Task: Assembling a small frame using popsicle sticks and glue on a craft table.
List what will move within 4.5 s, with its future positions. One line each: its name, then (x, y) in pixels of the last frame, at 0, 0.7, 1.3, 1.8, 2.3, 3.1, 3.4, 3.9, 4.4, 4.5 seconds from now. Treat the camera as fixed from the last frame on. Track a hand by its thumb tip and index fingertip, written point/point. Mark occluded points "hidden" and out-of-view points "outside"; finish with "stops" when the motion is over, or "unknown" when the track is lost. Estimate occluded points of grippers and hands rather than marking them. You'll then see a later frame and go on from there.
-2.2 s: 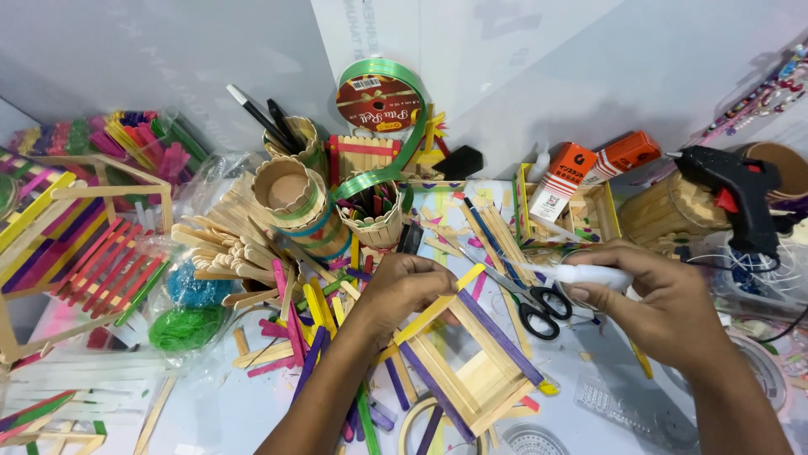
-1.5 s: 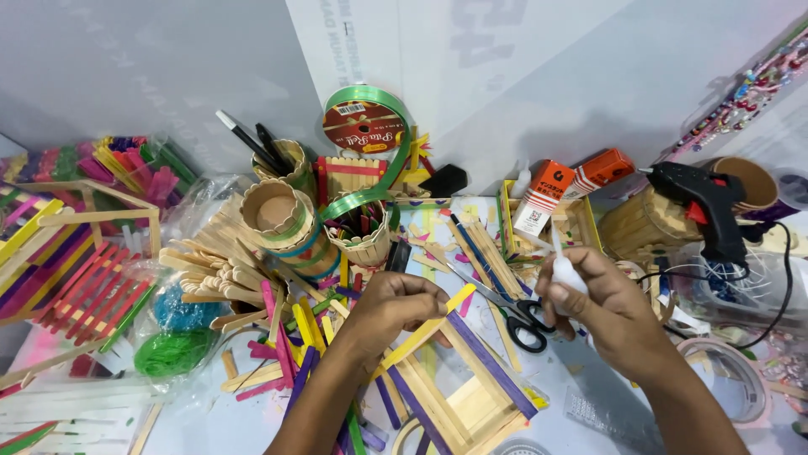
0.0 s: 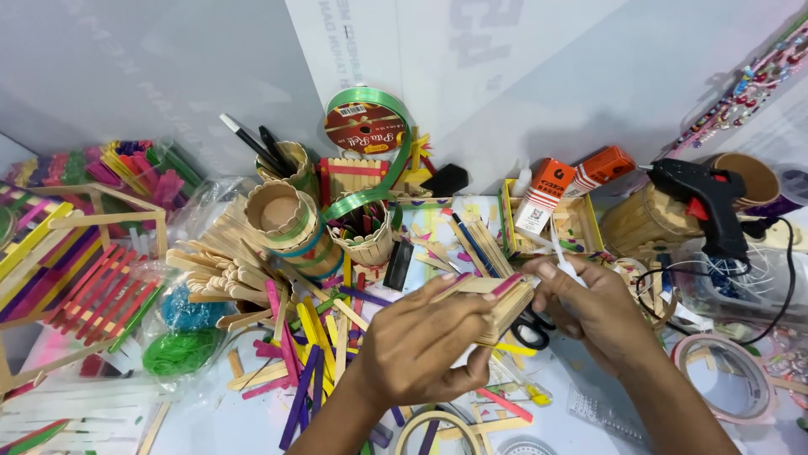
popsicle stick frame with pink and purple trim: (490, 303) (502, 290) (520, 253) (510, 254) (495, 246) (474, 239) (477, 243) (481, 246) stops
small white glue bottle: (569, 274) (583, 267) (621, 263) (615, 276) (633, 266) (566, 304) (558, 304) stops
left hand: (479, 334)/(488, 326) (516, 350)/(516, 339) (426, 275)/(415, 301) (489, 299)/(472, 302) (468, 282)/(458, 286) (456, 275)/(443, 280) (458, 277)/(441, 278) (462, 280)/(444, 278) stops
right hand: (541, 266)/(522, 267) (553, 266)/(542, 267) (583, 254)/(578, 238) (570, 262)/(574, 242) (603, 257)/(600, 256) (573, 318)/(540, 282) (565, 314)/(543, 286) (557, 316)/(539, 289) stops

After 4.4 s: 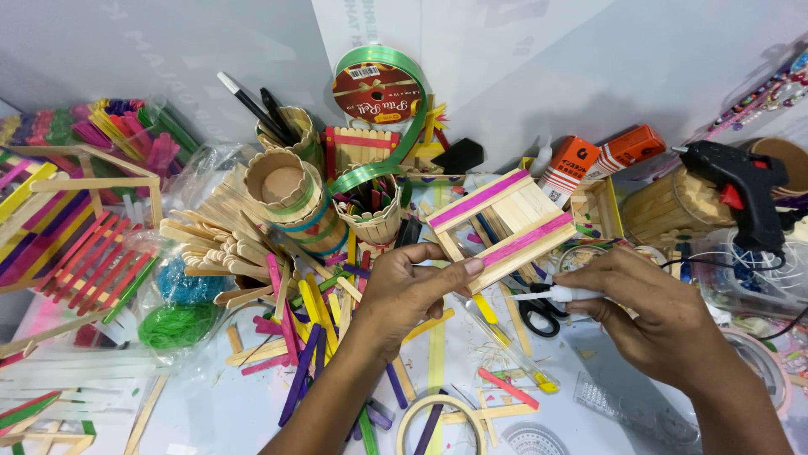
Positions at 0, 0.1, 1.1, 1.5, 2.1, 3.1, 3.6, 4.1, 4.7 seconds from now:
popsicle stick frame with pink and purple trim: (500, 230) (500, 230) (501, 230) (494, 224) (546, 266) (538, 259) (533, 260) (524, 262) (510, 264)
small white glue bottle: (572, 294) (572, 294) (577, 292) (622, 270) (642, 249) (632, 268) (625, 268) (631, 267) (629, 273)
left hand: (479, 266)/(457, 264) (480, 267)/(456, 265) (481, 265)/(460, 267) (479, 266)/(469, 259) (503, 310)/(492, 273) (514, 300)/(499, 262) (512, 304)/(498, 277) (505, 294)/(493, 266) (504, 300)/(490, 270)
right hand: (577, 305)/(559, 277) (577, 305)/(558, 277) (584, 298)/(563, 276) (606, 292)/(600, 246) (616, 247)/(583, 231) (594, 283)/(583, 245) (587, 285)/(578, 242) (618, 280)/(607, 244) (625, 288)/(626, 255)

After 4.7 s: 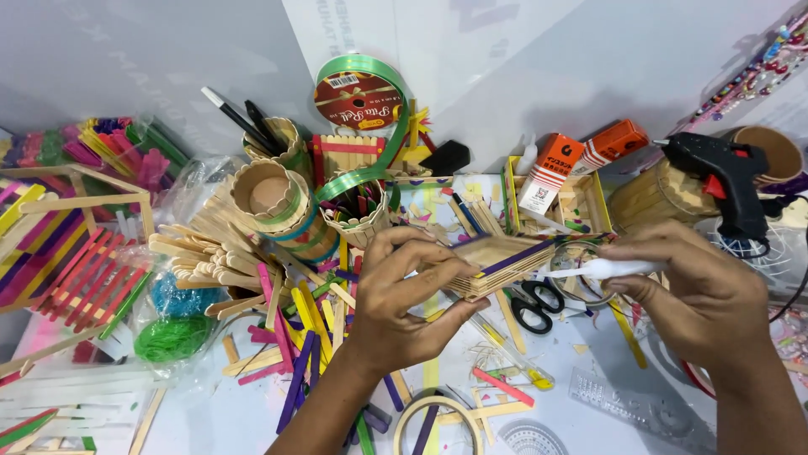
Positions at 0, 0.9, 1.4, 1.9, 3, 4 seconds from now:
small white glue bottle: (612, 268) (592, 279) (591, 280) (592, 282) (592, 281) (634, 245)
right hand: (609, 283)/(609, 251) (586, 292)/(586, 264) (585, 292)/(586, 266) (585, 294)/(586, 265) (588, 292)/(584, 266) (619, 260)/(629, 229)

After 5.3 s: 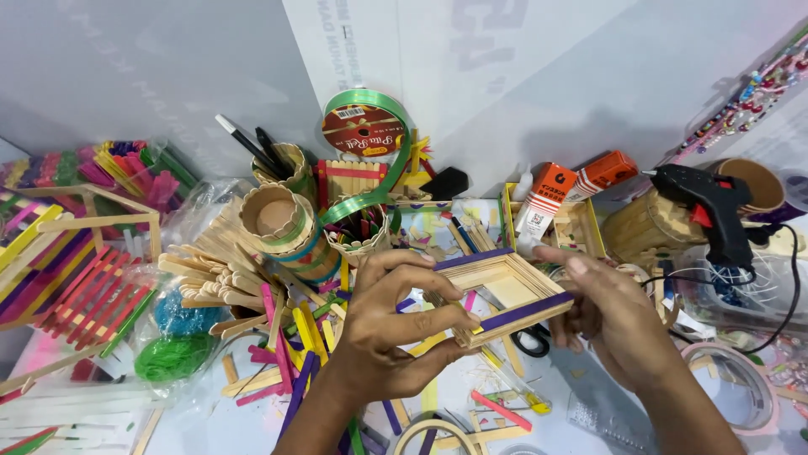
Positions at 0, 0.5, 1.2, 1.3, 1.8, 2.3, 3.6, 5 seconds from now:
popsicle stick frame with pink and purple trim: (500, 294) (498, 298) (483, 286) (480, 287) (503, 277) (504, 227) (385, 208) (392, 217)
black-handled scissors: (528, 336) (528, 336) (528, 336) (528, 336) hidden hidden (508, 318) (533, 316)
left hand: (479, 345)/(471, 320) (481, 342)/(472, 323) (419, 263)/(417, 242) (418, 263)/(416, 245) (490, 342)/(504, 327) (398, 302)/(392, 259) (382, 265)/(389, 243) (420, 272)/(405, 254)
right hand: (570, 265)/(531, 254) (553, 284)/(530, 263) (537, 307)/(529, 255) (532, 310)/(518, 269) (582, 257)/(543, 242) (585, 223)/(573, 189) (536, 343)/(518, 322) (536, 352)/(521, 292)

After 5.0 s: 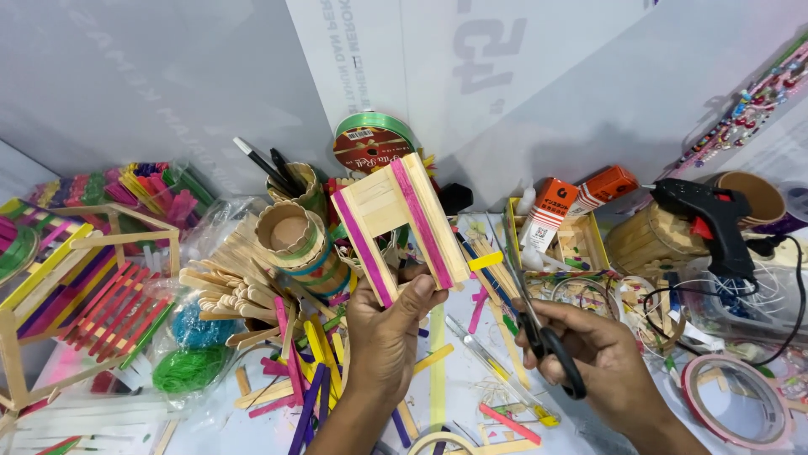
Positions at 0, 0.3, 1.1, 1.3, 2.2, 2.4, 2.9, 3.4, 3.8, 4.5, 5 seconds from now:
popsicle stick frame with pink and purple trim: (399, 229) (419, 240) (422, 239) (420, 239) (421, 236) (451, 250) (505, 295) (530, 302) (541, 284) (530, 288) (516, 308)
black-handled scissors: (535, 322) (512, 325) (511, 326) (508, 323) (507, 323) (508, 333) (505, 348) (492, 350) stops
left hand: (427, 282)/(412, 265) (448, 291)/(435, 273) (450, 292)/(440, 279) (449, 292)/(440, 277) (449, 283)/(422, 267) (451, 292)/(416, 266) (429, 301)/(456, 285) (468, 309)/(476, 302) (458, 304)/(453, 296) (453, 299)/(456, 291) (494, 353)/(471, 283)
right hand: (541, 360)/(526, 301) (517, 365)/(504, 312) (514, 364)/(507, 312) (510, 368)/(506, 309) (506, 346)/(501, 309) (521, 352)/(512, 314) (528, 337)/(538, 347) (570, 338)/(547, 261) (566, 348)/(618, 238) (566, 340)/(586, 246) (571, 301)/(528, 298)

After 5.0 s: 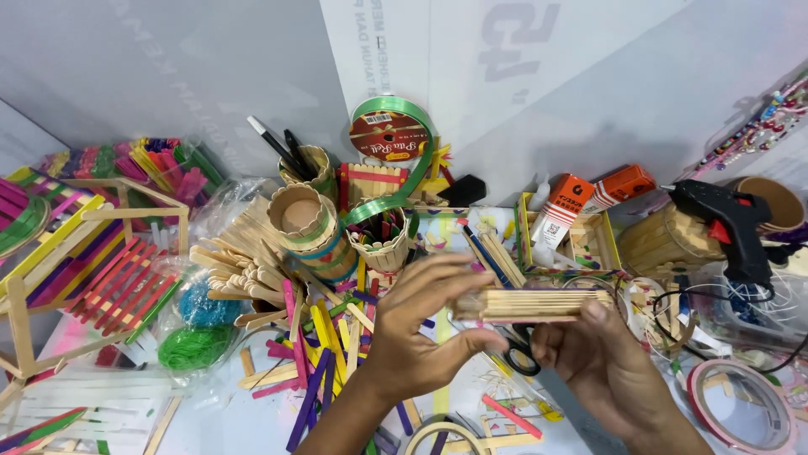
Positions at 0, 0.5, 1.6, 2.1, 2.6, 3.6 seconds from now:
popsicle stick frame with pink and purple trim: (530, 305) (484, 308) (435, 375) (452, 404) (454, 411) (445, 414)
clear and yellow utility knife: (510, 373) (510, 373) (509, 330) (518, 350) (515, 359) (518, 350)
left hand: (510, 348)/(489, 277) (444, 282)/(448, 255) (423, 313)/(449, 297) (457, 354)/(489, 341) (458, 365)/(494, 350) (454, 368)/(494, 356)
right hand: (586, 301)/(540, 296) (580, 314)/(537, 324) (517, 344)/(507, 334) (516, 363)/(502, 326) (514, 372)/(500, 337) (520, 359)/(504, 331)

